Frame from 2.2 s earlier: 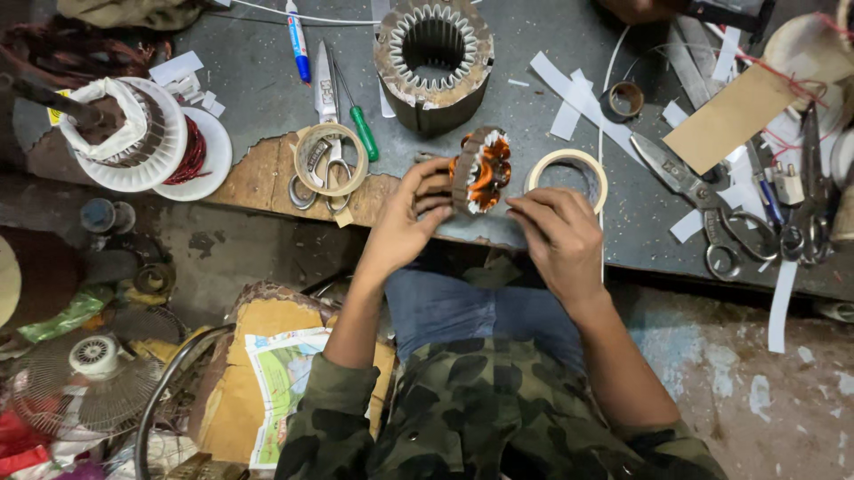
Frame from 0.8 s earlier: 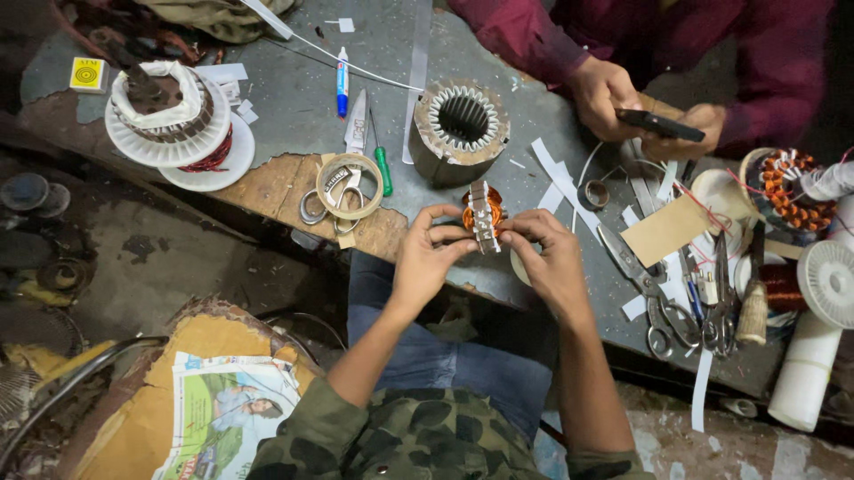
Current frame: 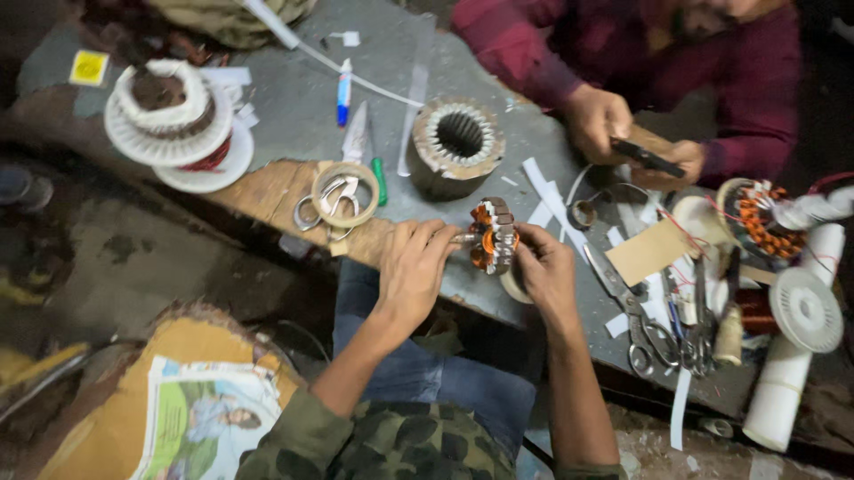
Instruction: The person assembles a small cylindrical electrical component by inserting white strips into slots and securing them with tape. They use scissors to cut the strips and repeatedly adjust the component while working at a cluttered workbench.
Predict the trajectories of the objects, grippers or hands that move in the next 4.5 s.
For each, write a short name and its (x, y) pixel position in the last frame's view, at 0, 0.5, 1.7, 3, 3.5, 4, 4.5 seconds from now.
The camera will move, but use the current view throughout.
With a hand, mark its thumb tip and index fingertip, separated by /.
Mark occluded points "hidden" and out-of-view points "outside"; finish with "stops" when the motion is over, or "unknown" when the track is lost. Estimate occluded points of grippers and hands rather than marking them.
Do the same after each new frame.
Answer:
small copper-wound stator with shaft: (494, 236) (539, 245) (567, 180) (503, 221) (502, 236) stops
left hand: (455, 248)/(455, 227) (542, 230)/(546, 199) (532, 141)/(534, 130) (483, 209)/(505, 200) (479, 222)/(499, 216) stops
right hand: (513, 239)/(510, 224) (537, 249)/(531, 223) (584, 279)/(587, 268) (582, 287)/(586, 277) (579, 291)/(582, 282) stops

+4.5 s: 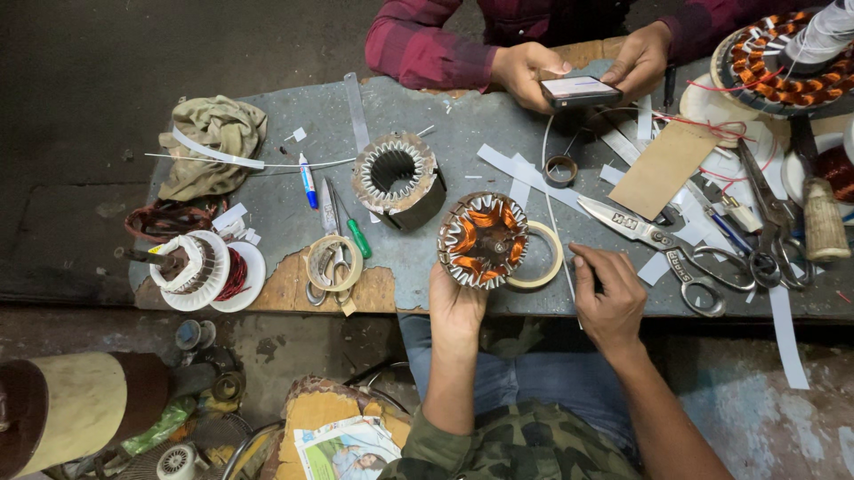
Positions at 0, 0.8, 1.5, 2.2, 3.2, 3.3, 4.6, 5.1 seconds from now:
small copper-wound stator with shaft: (483, 240) (487, 243) (473, 244) (467, 243) (475, 244) (474, 245) (446, 258) (463, 257)
cream masking tape roll: (532, 255) (532, 255) (533, 253) (612, 233) (695, 203) stops
left hand: (460, 238)/(472, 224) (443, 248)/(437, 238) (458, 237)/(452, 222) (455, 232)/(443, 215) (453, 259)/(443, 244) (451, 258)/(443, 248) (429, 255)/(387, 220) (432, 225)/(441, 208)
right hand: (578, 256)/(575, 247) (582, 259)/(578, 248) (542, 290)/(544, 272) (618, 271)/(629, 259) (636, 262)/(641, 245) (574, 281)/(574, 268) (459, 232)/(452, 221) (487, 222)/(481, 195)

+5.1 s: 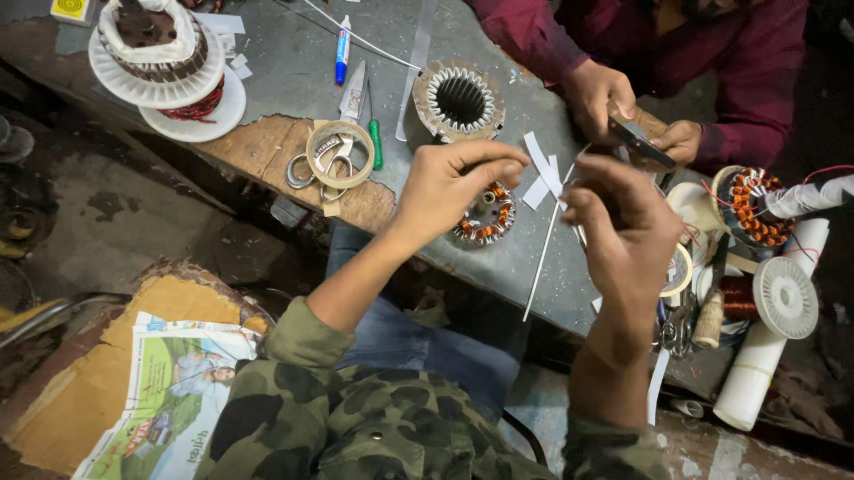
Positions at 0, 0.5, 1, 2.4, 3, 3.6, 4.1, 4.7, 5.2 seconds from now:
left hand: (513, 166)/(526, 157) (533, 347)/(555, 332) (483, 245)/(478, 194) (479, 301)/(500, 283) (475, 353)/(500, 341) (482, 221)/(486, 203) (492, 212)/(498, 189) stops
right hand: (573, 192)/(580, 166) (507, 240)/(488, 250) (545, 259)/(530, 277) (477, 353)/(473, 347) (498, 261)/(472, 257) (497, 207)/(500, 195) (495, 215)/(494, 200) (500, 226)/(500, 213) (495, 224)/(495, 209)

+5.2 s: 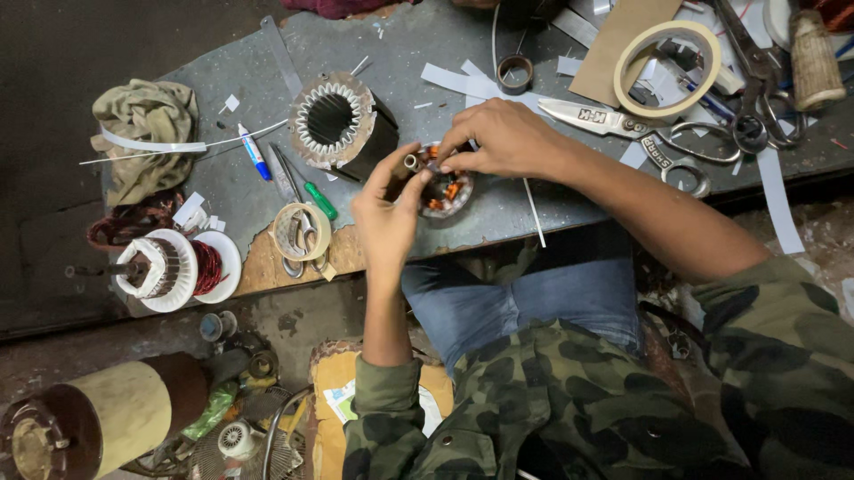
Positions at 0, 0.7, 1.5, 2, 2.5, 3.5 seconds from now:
left hand: (428, 173)/(415, 147) (422, 179)/(408, 151) (426, 181)/(412, 157) (419, 180)/(406, 153) (425, 185)/(410, 162) (404, 185)/(397, 174)
right hand: (446, 174)/(441, 158) (441, 177)/(436, 159) (436, 174)/(426, 159) (431, 179)/(423, 165) (430, 176)/(421, 161) (496, 164)/(493, 139)

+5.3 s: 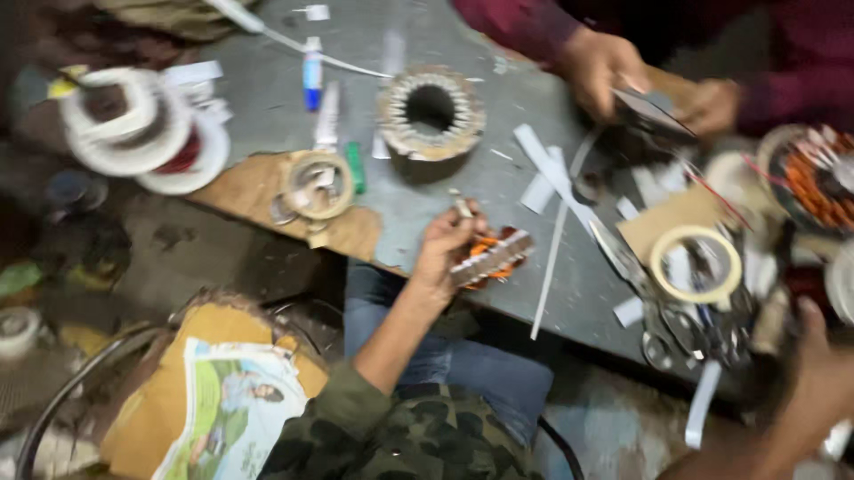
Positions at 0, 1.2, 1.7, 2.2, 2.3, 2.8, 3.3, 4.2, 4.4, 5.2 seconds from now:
small copper-wound stator with shaft: (490, 257) (396, 230) (418, 236) (441, 242) (447, 243) (504, 247) (496, 247) (483, 248) (429, 252) (392, 261)
empty white plastic spool: hidden hidden (553, 461) hidden hidden hidden hidden (608, 444) outside (522, 280)
left hand: (471, 218)/(478, 204) (387, 214)/(392, 200) unknown
right hand: (800, 314)/(834, 325) outside outside (551, 436)/(545, 424) (548, 421)/(542, 413) (548, 410)/(544, 410) (554, 417)/(551, 421) (627, 457)/(617, 445) outside (581, 309)/(582, 301)

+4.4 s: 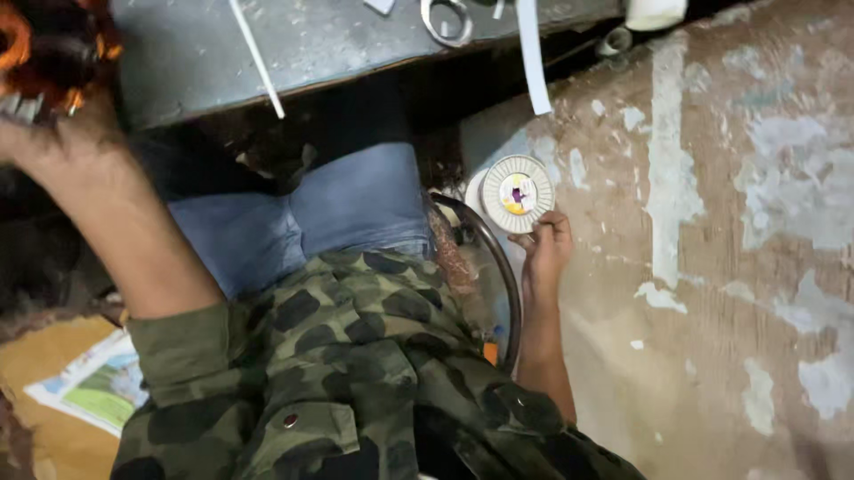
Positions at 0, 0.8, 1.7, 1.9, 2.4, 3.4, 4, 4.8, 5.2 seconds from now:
small copper-wound stator with shaft: (51, 56) outside outside outside outside outside outside outside outside
empty white plastic spool: (514, 195) outside hidden hidden hidden hidden hidden hidden hidden
right hand: (539, 216)/(540, 208) outside unknown

